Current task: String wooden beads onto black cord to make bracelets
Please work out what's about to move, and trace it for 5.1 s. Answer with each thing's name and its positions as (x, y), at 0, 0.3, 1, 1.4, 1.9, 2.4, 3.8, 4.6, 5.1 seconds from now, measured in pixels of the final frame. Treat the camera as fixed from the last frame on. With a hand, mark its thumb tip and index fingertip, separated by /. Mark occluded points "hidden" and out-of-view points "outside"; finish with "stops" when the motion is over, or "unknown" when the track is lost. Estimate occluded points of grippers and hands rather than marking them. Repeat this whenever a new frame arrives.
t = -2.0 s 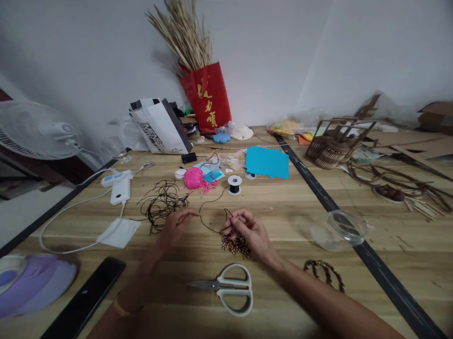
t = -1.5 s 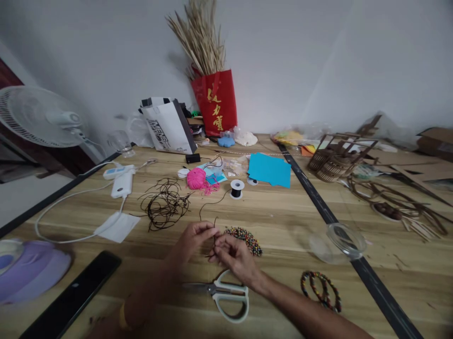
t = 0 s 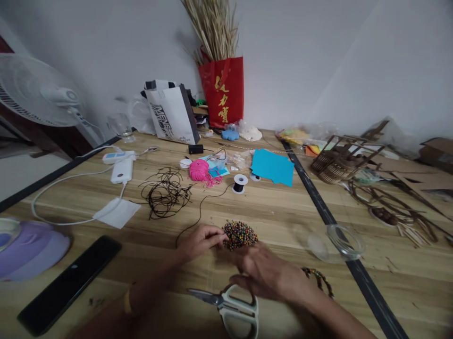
left hand: (227, 237)/(223, 249) (227, 242)/(223, 253) (233, 252)/(227, 253) (234, 256)/(230, 255) (231, 254)/(230, 256) (233, 251)/(230, 251) (233, 251)/(230, 253) stops
right hand: (234, 279)/(234, 271) (237, 239)/(235, 231) (231, 247)/(229, 251) (254, 248)/(253, 252) (253, 257)/(251, 262) (239, 250)/(237, 250) (237, 252)/(234, 253) stops

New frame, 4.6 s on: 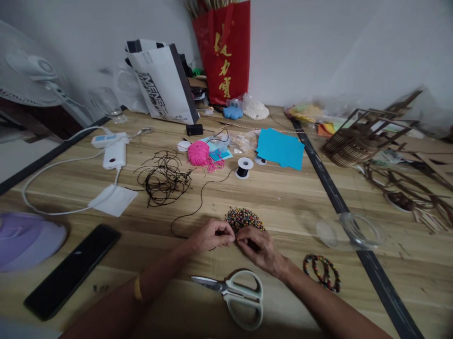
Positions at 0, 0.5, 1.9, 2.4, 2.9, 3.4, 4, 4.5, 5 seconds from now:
small wooden bead: (236, 238) (236, 240) (236, 240) (237, 240) (237, 241) (236, 242) (236, 244) (235, 243) (224, 244)
left hand: (237, 240)/(232, 242) (236, 240)/(232, 242) (236, 240)/(233, 243) (237, 241)/(233, 242) (237, 242)/(234, 244) (237, 244)/(234, 241) (238, 247)/(233, 244) (236, 246)/(233, 242) (235, 253)/(233, 247)

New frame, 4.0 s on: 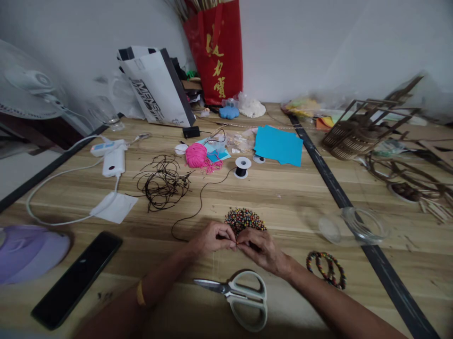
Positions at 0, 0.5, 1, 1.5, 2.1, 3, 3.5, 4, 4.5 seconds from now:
small wooden bead: (236, 246) (235, 244) (224, 246) (213, 248) (213, 249) (212, 252) hidden hidden hidden
left hand: (239, 249)/(234, 245) (236, 248)/(234, 243) (236, 254)/(234, 248) (234, 238)/(228, 238) (235, 239)/(229, 239) (235, 243)/(231, 243) stops
right hand: (239, 248)/(236, 247) (241, 249)/(237, 250) (242, 251)/(235, 249) (247, 237)/(241, 235) (236, 243)/(234, 241) (241, 243)/(239, 246) stops

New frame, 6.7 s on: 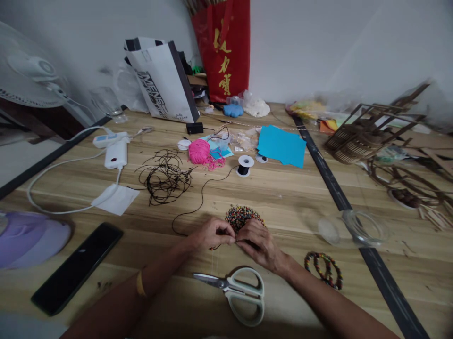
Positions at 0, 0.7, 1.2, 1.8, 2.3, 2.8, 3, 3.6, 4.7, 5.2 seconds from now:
small wooden bead: (236, 241) (236, 242) (234, 243) (226, 245) (220, 245) (214, 245) (214, 244) (214, 245) hidden hidden

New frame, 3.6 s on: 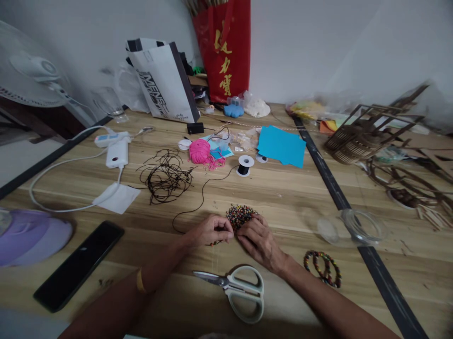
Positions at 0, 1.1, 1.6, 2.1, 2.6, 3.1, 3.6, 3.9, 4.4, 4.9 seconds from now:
small wooden bead: hidden (237, 237) (237, 238) (236, 239) (235, 238) (236, 240) (229, 240) (219, 244) stops

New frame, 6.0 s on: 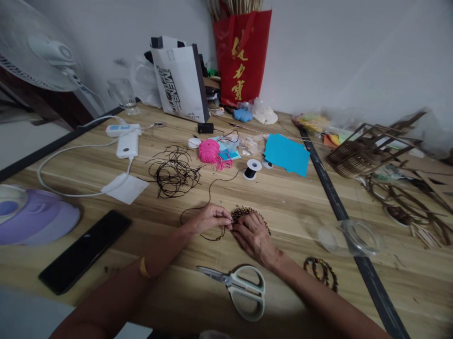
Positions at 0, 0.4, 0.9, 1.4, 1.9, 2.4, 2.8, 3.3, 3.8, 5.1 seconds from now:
small wooden bead: hidden hidden (238, 226) (238, 226) (237, 227) (237, 228) (237, 228) (236, 228) (236, 230) (221, 235)
left hand: (234, 224)/(232, 224) (235, 226)/(231, 226) (235, 230)/(233, 232) (234, 231)/(233, 233) (234, 230)/(232, 233) (234, 230)/(232, 234) (234, 231)/(232, 234) (234, 230)/(235, 233) (236, 235)/(234, 231) (235, 234)/(235, 228)

